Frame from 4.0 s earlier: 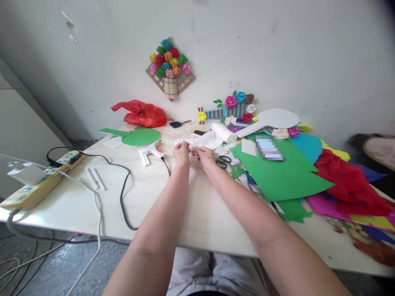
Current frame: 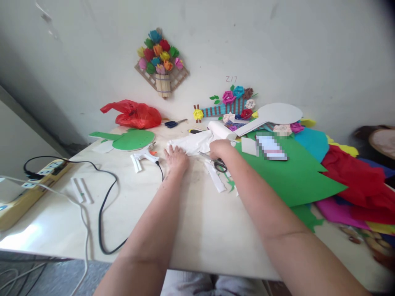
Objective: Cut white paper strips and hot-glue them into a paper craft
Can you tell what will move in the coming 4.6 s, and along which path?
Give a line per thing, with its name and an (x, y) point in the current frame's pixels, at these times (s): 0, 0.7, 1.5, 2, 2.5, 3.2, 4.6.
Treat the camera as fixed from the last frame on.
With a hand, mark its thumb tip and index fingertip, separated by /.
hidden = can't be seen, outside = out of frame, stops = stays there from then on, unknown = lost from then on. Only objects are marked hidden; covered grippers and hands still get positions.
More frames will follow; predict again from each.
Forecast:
left hand: (185, 155)/(184, 153) (185, 155)/(182, 151) (185, 154)/(185, 153) (184, 155)/(185, 154) (183, 152)/(182, 152) (192, 148)/(193, 144) (184, 143)/(185, 146)
right hand: (205, 151)/(207, 148) (213, 159)/(212, 154) (210, 146)/(208, 147) (209, 141)/(209, 142) (206, 139)/(209, 141) (194, 152)/(197, 145) (191, 141)/(190, 142)

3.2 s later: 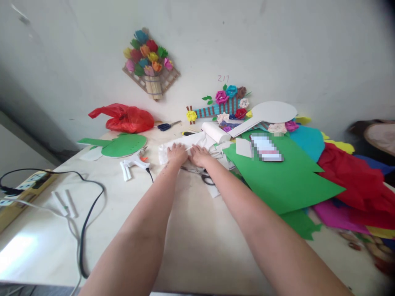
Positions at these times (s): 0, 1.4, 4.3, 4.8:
left hand: (185, 151)/(186, 147) (176, 147)/(178, 150) (167, 150)/(166, 148) (167, 151)/(165, 148)
right hand: (188, 155)/(191, 148) (183, 145)/(183, 146) (190, 157)/(192, 159) (196, 160)/(194, 159)

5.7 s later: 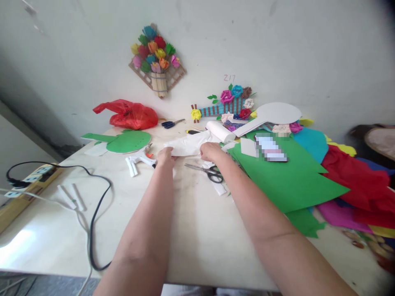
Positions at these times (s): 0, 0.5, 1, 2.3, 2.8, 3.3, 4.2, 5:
black-handled scissors: (209, 172) (209, 172) (209, 172) (195, 161) (191, 164) (194, 159) (193, 159) (202, 152)
white paper sheet from a roll: (188, 145) (188, 145) (189, 146) (185, 150) (185, 150) (183, 153) stops
left hand: (173, 148)/(169, 145) (173, 147)/(172, 141) (170, 146)/(169, 141) (172, 155)/(173, 151) (172, 155)/(172, 151) (167, 144)/(166, 148) (183, 145)/(185, 147) (188, 154)/(187, 159)
right hand: (204, 156)/(202, 155) (208, 161)/(207, 161) (215, 172)/(212, 170) (189, 159)/(194, 164) (188, 155)/(189, 170) (195, 149)/(192, 164) (197, 147)/(189, 164) (209, 141)/(199, 156)

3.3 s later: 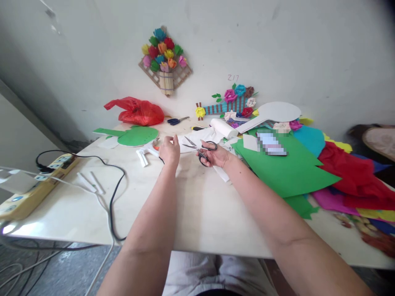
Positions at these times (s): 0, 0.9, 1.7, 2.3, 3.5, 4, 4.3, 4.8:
black-handled scissors: (201, 150) (200, 150) (208, 144) (202, 149) (193, 158) stops
left hand: (175, 137)/(174, 141) (191, 138)/(192, 140) (195, 145)/(194, 151) (174, 146)/(174, 146) (174, 146)/(175, 147) unknown
right hand: (202, 142)/(199, 155) (203, 139)/(196, 154) (214, 134)/(205, 148) (202, 141)/(200, 153) (187, 153)/(191, 162) (187, 155)/(192, 163) (186, 156)/(192, 163) (187, 153)/(190, 163)

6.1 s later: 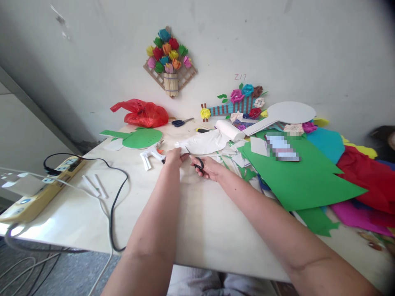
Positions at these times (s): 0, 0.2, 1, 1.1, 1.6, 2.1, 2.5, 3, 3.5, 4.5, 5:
right hand: (190, 156)/(192, 165) (190, 156)/(192, 166) (192, 150)/(192, 162) (192, 151)/(192, 163) (191, 155)/(193, 163) (190, 152)/(192, 162) (190, 149)/(193, 161) (189, 153)/(192, 161) (189, 147)/(193, 160) (189, 154)/(193, 160) (190, 153)/(192, 160)

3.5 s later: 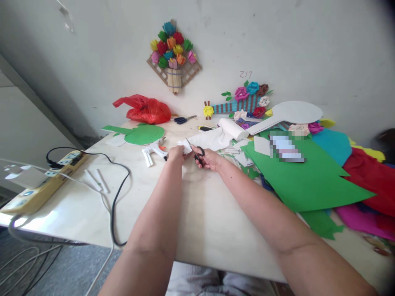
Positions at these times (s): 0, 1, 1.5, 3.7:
left hand: (185, 146)/(180, 145) (174, 137)/(180, 143) unknown

